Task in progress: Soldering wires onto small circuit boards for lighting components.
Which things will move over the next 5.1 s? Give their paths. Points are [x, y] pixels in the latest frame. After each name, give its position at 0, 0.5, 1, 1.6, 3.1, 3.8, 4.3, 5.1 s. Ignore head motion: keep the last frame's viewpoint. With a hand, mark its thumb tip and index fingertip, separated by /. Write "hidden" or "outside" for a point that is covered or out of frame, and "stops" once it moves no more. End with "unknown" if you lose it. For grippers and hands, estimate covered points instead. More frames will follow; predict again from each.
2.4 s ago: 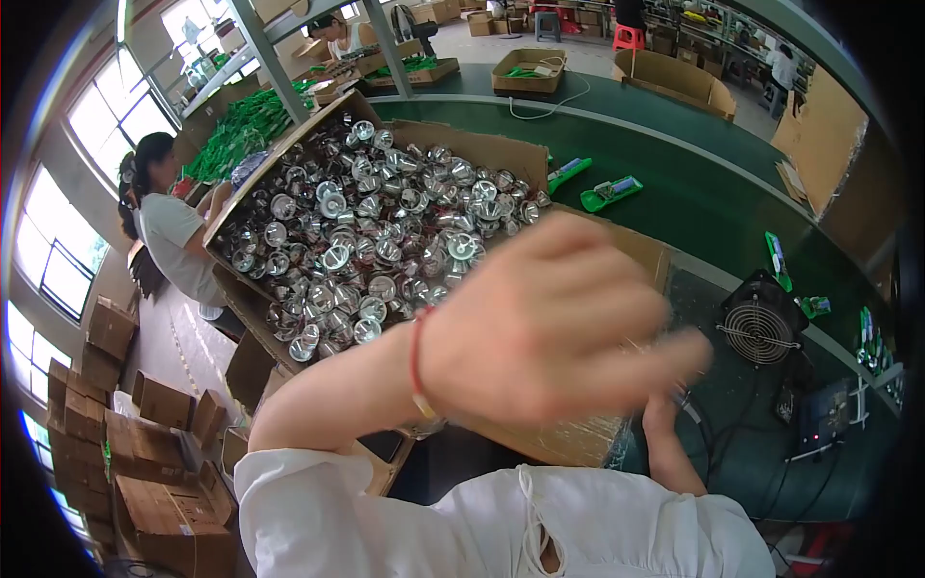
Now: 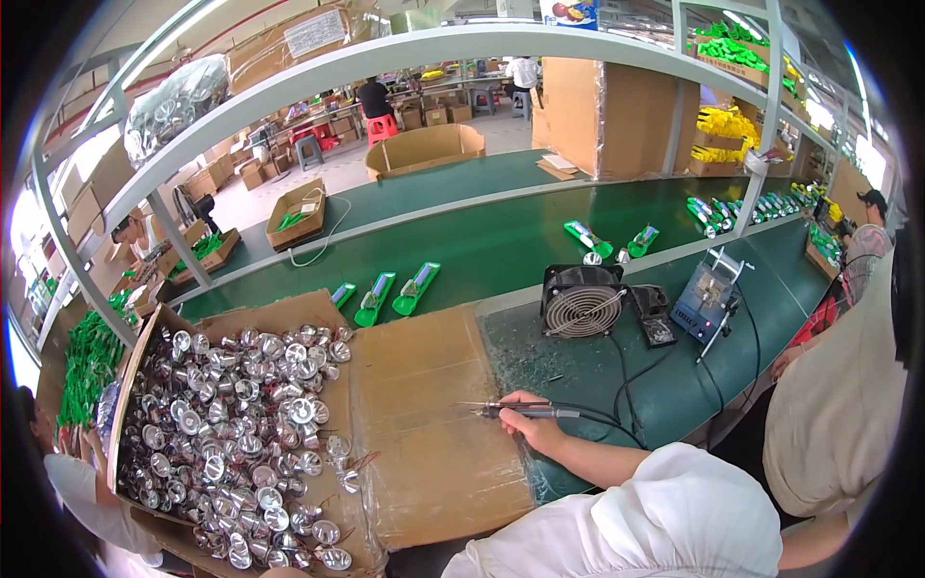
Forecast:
soldering iron: [523, 410] [524, 407] [518, 410] [523, 406] [522, 407] [522, 409] [524, 415] [492, 418]

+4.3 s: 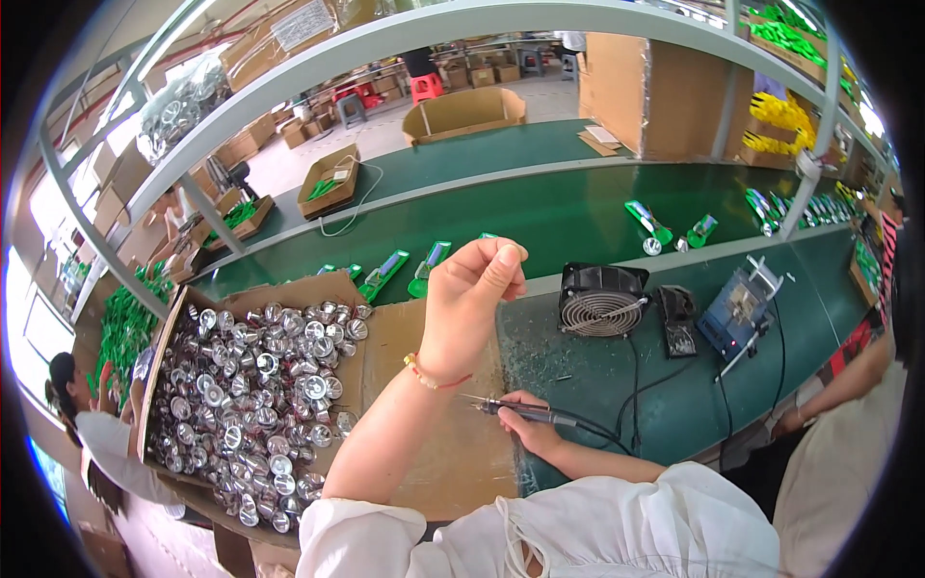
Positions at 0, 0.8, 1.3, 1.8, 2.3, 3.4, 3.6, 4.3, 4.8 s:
soldering iron: [529, 412] [496, 413] [490, 408] [524, 414] [531, 417] [525, 424] [524, 423] [557, 404] [590, 413]
green lamp housing with battery: [429, 267] [429, 267] [429, 267] [429, 267] [429, 267] [429, 267] [466, 247] [448, 366] [466, 399]
silver reflector cup with wires: hidden hidden hidden hidden hidden hidden hidden [354, 434] [386, 442]
left hand: [514, 249]/[523, 255] [746, 503]/[765, 449] [693, 523]/[699, 491] [467, 223]/[483, 232] outside/[704, 571] [505, 257]/[493, 240] [487, 265]/[469, 249] [455, 391]/[438, 390] [372, 437]/[367, 434]
right hand: [501, 408]/[499, 404] [503, 411]/[502, 406] [507, 409]/[504, 405] [501, 412]/[500, 409] [503, 415]/[503, 410] [499, 420]/[499, 412] [499, 419]/[499, 411] [533, 394]/[532, 388] [572, 403]/[571, 396]

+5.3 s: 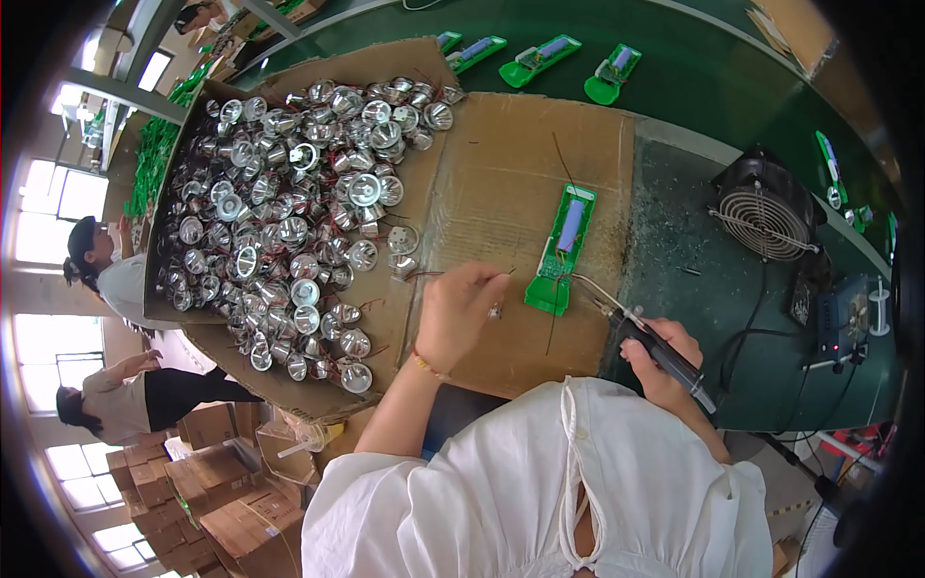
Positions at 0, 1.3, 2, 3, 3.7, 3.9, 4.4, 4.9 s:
soldering iron: [658, 350] [659, 337] [656, 340] [645, 347] [685, 343] [698, 345] [682, 335] [691, 334]
green lamp housing with battery: [613, 74] [613, 74] [613, 74] [613, 74] [613, 74] [613, 74] [666, 74] [617, 146]
silver reflector cup with wires: [493, 311] [520, 282] hidden [521, 291] [523, 287] [708, 120] stops
left hand: [501, 279]/[497, 279] [537, 277]/[530, 280] [551, 309]/[547, 299] [544, 286]/[537, 287] [539, 286]/[531, 287] [519, 277]/[516, 272] [669, 85]/[660, 88] [592, 167]/[586, 174]
right hand: [627, 341]/[639, 322] [635, 322]/[641, 312] [634, 326]/[640, 318] [619, 331]/[630, 324] [666, 324]/[669, 319] [680, 323]/[684, 318] [661, 320]/[671, 310] [670, 320]/[678, 313]

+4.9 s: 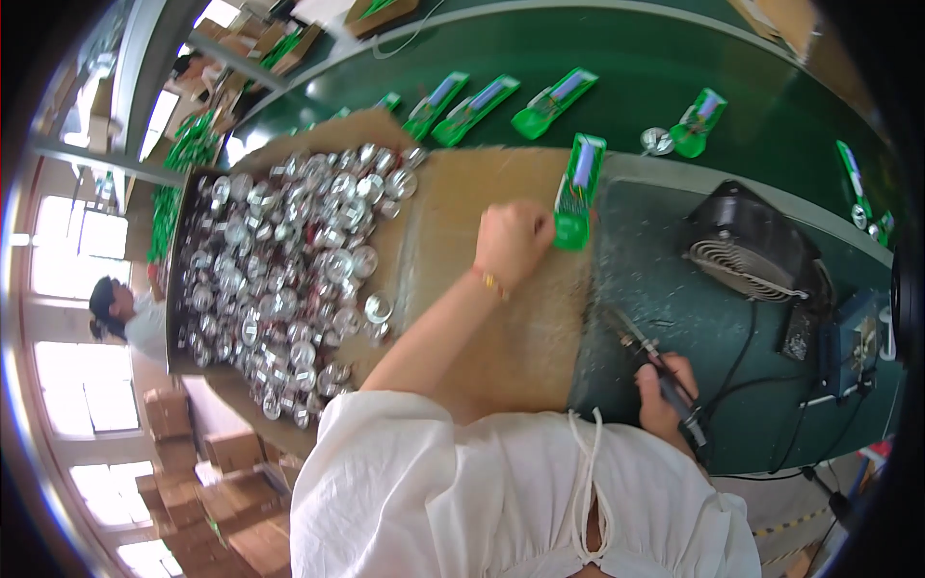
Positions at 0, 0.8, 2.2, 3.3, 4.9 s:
soldering iron: [665, 381] [634, 413] [617, 395] [614, 383] [648, 379]
green lamp housing with battery: [578, 191] [677, 110] stops
silver reflector cup with wires: [379, 334] [473, 379] [480, 350] hidden [648, 140]
left hand: [550, 219]/[546, 226] [482, 347]/[482, 344] [510, 336]/[507, 338] [510, 329]/[505, 337] [584, 83]/[567, 85]
right hand: [642, 369]/[651, 360] [613, 401]/[624, 388] [588, 379]/[600, 371] [585, 367]/[593, 360] [622, 362]/[632, 359]

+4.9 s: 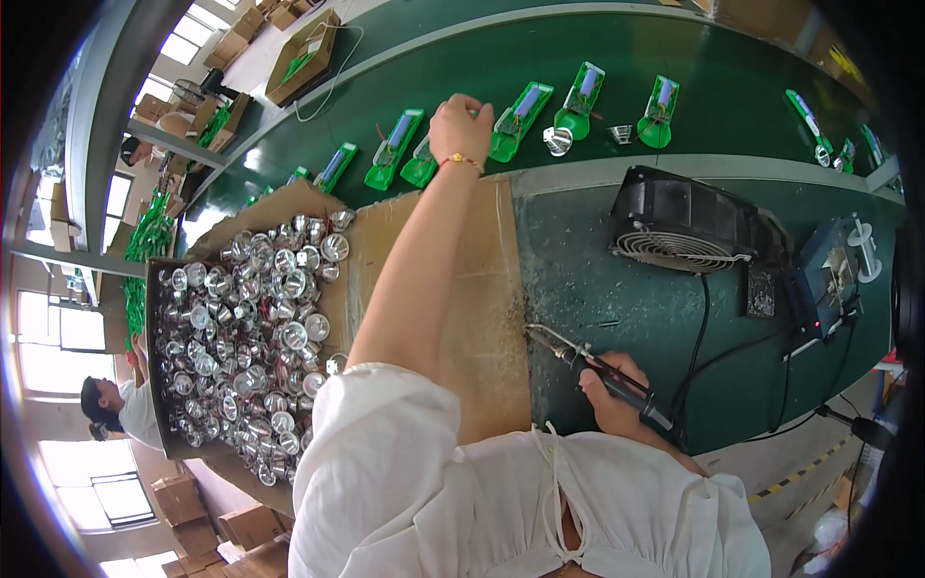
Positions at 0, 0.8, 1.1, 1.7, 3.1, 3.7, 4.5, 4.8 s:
soldering iron: [613, 380] [632, 371] [634, 382] [575, 406] [567, 391] [570, 392] [582, 394] [578, 399]
silver reflector cup with wires: [337, 364] [340, 360] [360, 369] [435, 399] [459, 407] stops
left hand: [492, 107]/[477, 112] [349, 355]/[327, 357] [398, 360]/[386, 361] [435, 372]/[435, 370] [458, 364]/[461, 372] [458, 364]/[461, 371] [462, 365]/[462, 374] [466, 366]/[463, 375]
right hand: [582, 370]/[592, 364] [610, 356]/[611, 349] [610, 367]/[613, 357] [550, 397]/[559, 385] [536, 381]/[546, 375] [540, 381]/[549, 373] [548, 383]/[556, 374] [546, 388]/[555, 378]

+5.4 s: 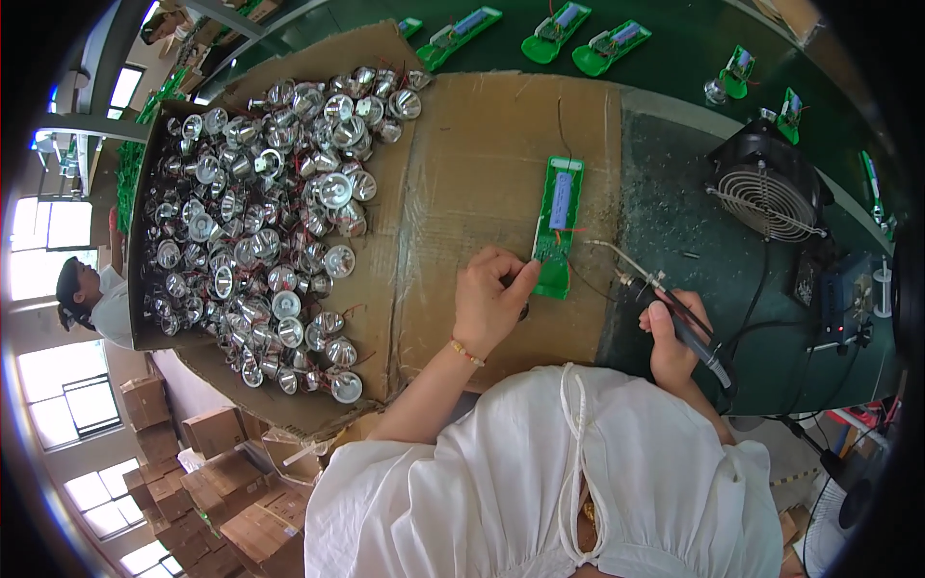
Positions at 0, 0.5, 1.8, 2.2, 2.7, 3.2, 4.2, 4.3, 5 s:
soldering iron: [682, 328] [696, 318] [711, 288] [712, 279] [720, 276] [721, 284] [697, 301] stops
green lamp housing with battery: [556, 227] [601, 168] [690, 63] stops
green lamp housing with battery: [611, 48] [611, 48] [514, 218] [513, 229] stops
silver reflector cup with wires: [522, 311] [561, 240] [660, 95] stops
silver reflector cup with wires: hidden hidden [359, 344] [358, 337] [362, 330] [371, 266] [430, 294] [428, 296] hidden
left hand: [532, 264]/[522, 276] [577, 197]/[568, 201] [506, 258]/[495, 244] [421, 328]/[375, 303] [421, 310]/[377, 286] [426, 247]/[391, 219] [499, 254]/[490, 248] [499, 258]/[491, 252] [463, 293]/[459, 284]
right hand: [653, 304]/[657, 294] [673, 296]/[678, 293] [696, 266]/[692, 270] [702, 261]/[695, 276] [711, 259]/[700, 267] [707, 261]/[702, 266] [683, 285]/[682, 282] stops

